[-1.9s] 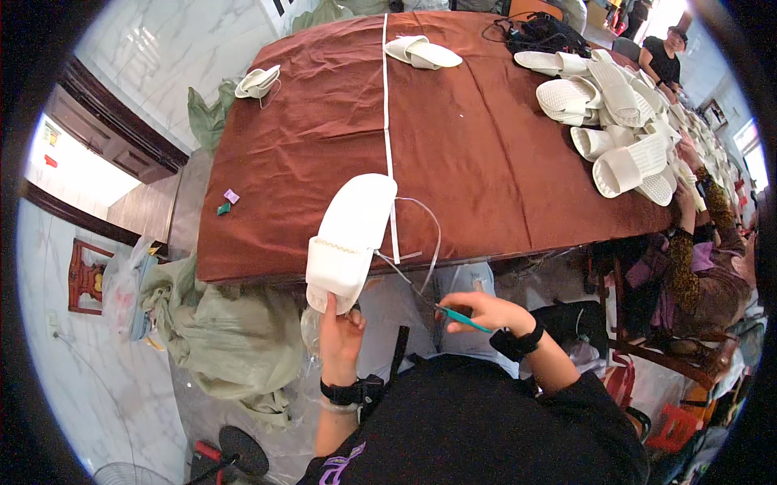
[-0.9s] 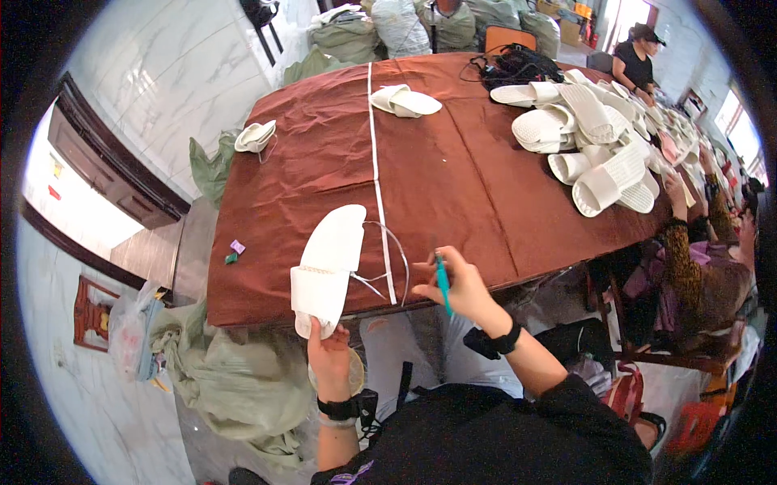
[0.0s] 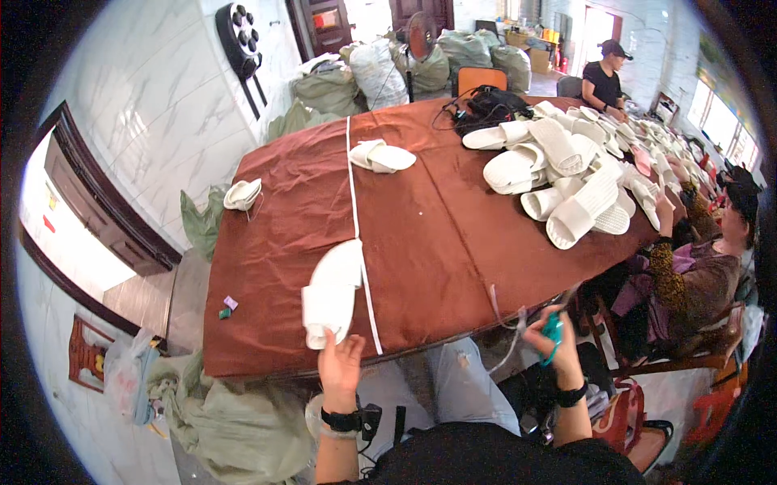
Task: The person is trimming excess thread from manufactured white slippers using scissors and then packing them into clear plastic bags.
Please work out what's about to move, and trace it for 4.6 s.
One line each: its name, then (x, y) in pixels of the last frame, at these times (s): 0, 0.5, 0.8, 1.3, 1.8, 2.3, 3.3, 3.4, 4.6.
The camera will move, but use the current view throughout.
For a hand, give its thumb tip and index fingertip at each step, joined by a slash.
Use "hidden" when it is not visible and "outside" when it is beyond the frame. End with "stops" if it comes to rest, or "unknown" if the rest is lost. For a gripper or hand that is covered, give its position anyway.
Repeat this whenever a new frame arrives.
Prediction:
teal-handled scissors: (554, 327) (425, 384) (437, 364) (480, 340) (401, 293) (472, 288) (425, 167) (446, 165) (481, 305)
nested pair of white slippers: (333, 292) (361, 288) (361, 288) (361, 288) (363, 284) (434, 263) hidden hidden hidden
nested pair of white slippers: (382, 156) (382, 156) (382, 156) (382, 156) (382, 156) (382, 156) (395, 157) (418, 152) (404, 318)
thin clear plastic tie: (512, 333) (398, 406) (290, 411) hidden hidden hidden hidden hidden hidden
left hand: (327, 334)/(340, 328) (386, 414)/(390, 411) (283, 424)/(285, 423) (304, 427)/(296, 429) (333, 326)/(311, 310) (384, 312)/(366, 285) (363, 320)/(354, 306) (371, 318)/(363, 303) (356, 346)/(355, 323)
right hand: (531, 335)/(544, 318) (410, 407)/(414, 384) (419, 384)/(422, 361) (458, 346)/(461, 328) (382, 314)/(400, 276) (451, 298)/(460, 280) (427, 157)/(433, 162) (436, 155)/(440, 160) (475, 287)/(463, 296)

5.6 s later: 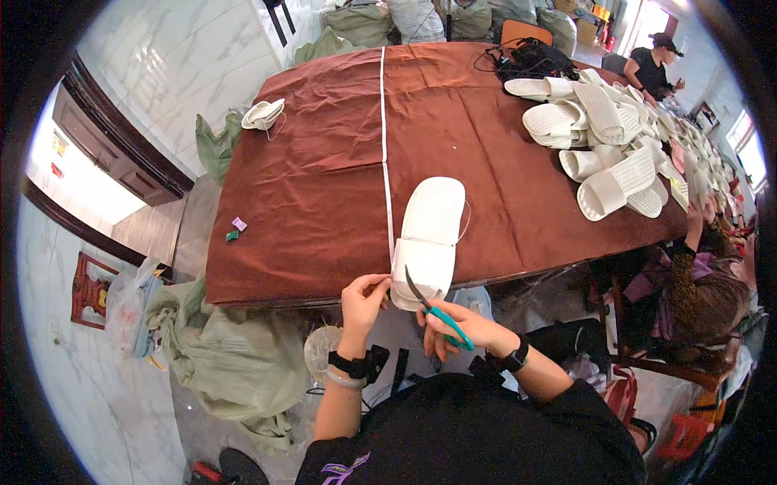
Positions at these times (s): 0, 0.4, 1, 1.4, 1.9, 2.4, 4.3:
teal-handled scissors: (439, 315) (446, 314) (421, 298) (426, 301) (437, 286) (437, 254) (470, 272)
nested pair of white slippers: (429, 240) (424, 242) (426, 239) (435, 229) (428, 225) (426, 221) (456, 238)
thin clear plastic tie: (467, 218) (469, 218) (389, 288) (372, 290) (373, 292) (327, 303) hidden
left hand: (388, 282)/(387, 275) (393, 283)/(389, 272) (379, 293)/(380, 288) (346, 306)/(349, 302) (328, 305)/(328, 299) (241, 350)/(240, 346) (435, 266)/(416, 238)
right hand: (427, 315)/(422, 323) (433, 313)/(420, 321) (406, 297)/(404, 317) (410, 306)/(413, 284) (420, 298)/(434, 256) (428, 273)/(443, 215) (450, 284)/(462, 256)

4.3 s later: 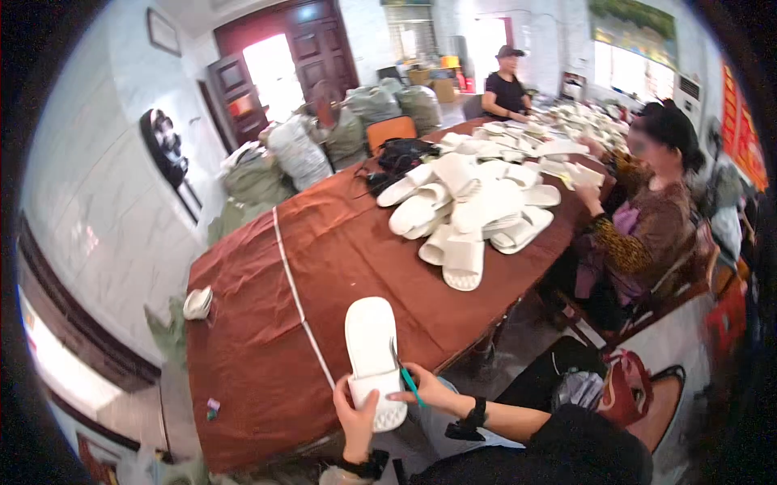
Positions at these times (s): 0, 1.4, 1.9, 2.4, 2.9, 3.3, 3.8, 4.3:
teal-handled scissors: (407, 378) (376, 387) (385, 378) (381, 368) (382, 442) (375, 440) (294, 433) (294, 414)
nested pair of white slippers: (198, 303) (198, 303) (196, 308) (249, 382) (274, 406) (280, 405) (263, 404) (261, 398)
thin clear plastic tie: (211, 319) (211, 319) (201, 316) (267, 402) (303, 444) (294, 447) (289, 448) (277, 468)
left hand: (374, 388)/(350, 373) (213, 315)/(195, 315) (212, 321)/(211, 322) (289, 401)/(297, 398) (315, 453)/(323, 454) (310, 458)/(319, 458) (318, 456)/(327, 457) outside
right hand: (392, 395)/(396, 369) (384, 380)/(373, 362) (388, 383)/(375, 365) (372, 375)/(368, 352) (372, 446)/(374, 455) (361, 452)/(365, 455) (305, 432)/(296, 418) (299, 414)/(295, 402)

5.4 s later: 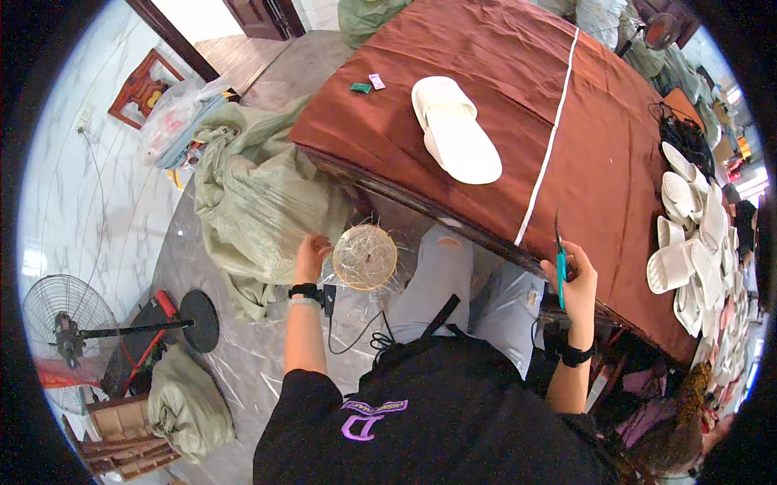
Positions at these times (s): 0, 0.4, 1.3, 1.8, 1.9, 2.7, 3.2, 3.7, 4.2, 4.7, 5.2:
teal-handled scissors: (561, 264) (575, 280) (614, 276) (581, 263) (582, 267) (594, 327) (730, 283) (633, 244) (643, 241) (655, 252) (607, 245)
nested pair of white slippers: (455, 130) (455, 130) (518, 270) (512, 284) (511, 283) (541, 274) (747, 234) hidden hidden hidden hidden
single white slipper: (671, 267) (671, 267) (671, 267) (671, 267) (671, 267) (671, 267) (671, 267) (671, 267) (671, 261) (692, 264) (679, 282)
left hand: (307, 243)/(313, 242) (338, 186)/(325, 176) (510, 283)/(522, 237) (488, 331)/(496, 289) (484, 334)/(494, 295) (493, 237)/(511, 244) (482, 264)/(496, 240) (454, 243)/(452, 223) (415, 247)/(412, 228) (429, 250)/(426, 231) (485, 258)/(484, 236)
right hand: (544, 263)/(559, 244) (556, 277)/(571, 259) (595, 264)/(609, 245) (562, 249)/(561, 237) (565, 255)/(564, 242) (591, 309)/(585, 291) (733, 273)/(731, 267) (617, 243)/(627, 229) (636, 233)/(641, 229) (649, 245)/(656, 241) (604, 248)/(609, 234)

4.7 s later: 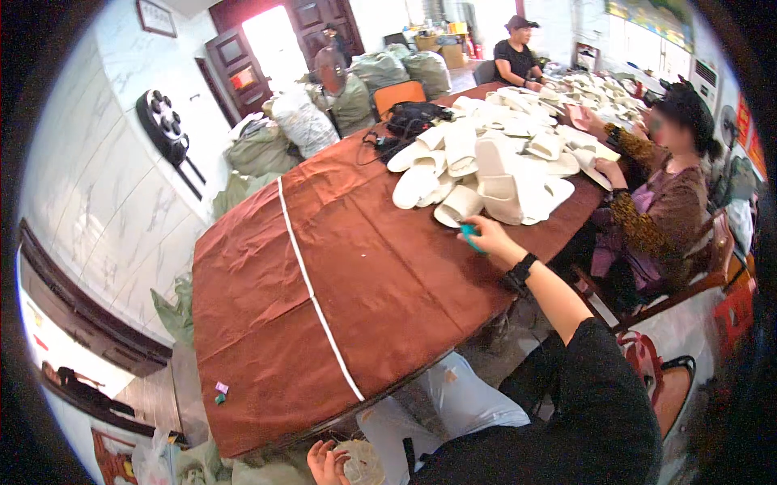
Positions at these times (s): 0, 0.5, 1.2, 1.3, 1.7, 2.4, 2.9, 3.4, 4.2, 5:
teal-handled scissors: (469, 234) (415, 311) stops
single white slipper: (498, 188) (502, 220) (482, 251) (472, 254) (363, 361) (369, 362) (345, 434) (363, 380) (387, 384) (448, 198)
single white slipper: (459, 205) (459, 205) (426, 230) (415, 242) (355, 420) (288, 484) (297, 416) (331, 389) (416, 375) (455, 184)
left hand: (327, 452)/(321, 441) (353, 427)/(345, 413) (375, 424)/(361, 409) (376, 423)/(360, 408) (393, 425)/(350, 394) (332, 452)/(286, 425) (324, 444)/(313, 410) (368, 468)/(315, 420) (366, 436)/(333, 412) (337, 429)/(320, 408)
right hand: (460, 237)/(464, 222) (424, 307)/(416, 296) (457, 242)/(452, 203) (453, 246)/(444, 208) (420, 385)/(393, 359) (391, 325)/(368, 332) (366, 391)/(347, 392) (399, 358)/(383, 352) (441, 336)/(422, 317) (489, 210)/(483, 193)

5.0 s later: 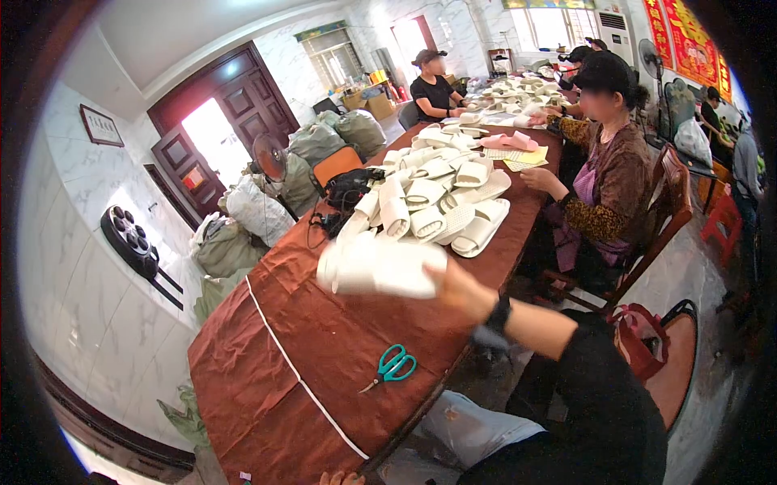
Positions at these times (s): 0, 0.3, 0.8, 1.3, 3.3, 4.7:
teal-handled scissors: (391, 367) (391, 367) (387, 371) (427, 301) (429, 311) (429, 311)
left hand: outside/(329, 474) outside outside outside unknown
right hand: (422, 265)/(414, 251) (409, 204)/(399, 208) (398, 367)/(379, 359) (440, 298)/(426, 285) (373, 477)/(345, 470) (356, 470)/(324, 449)

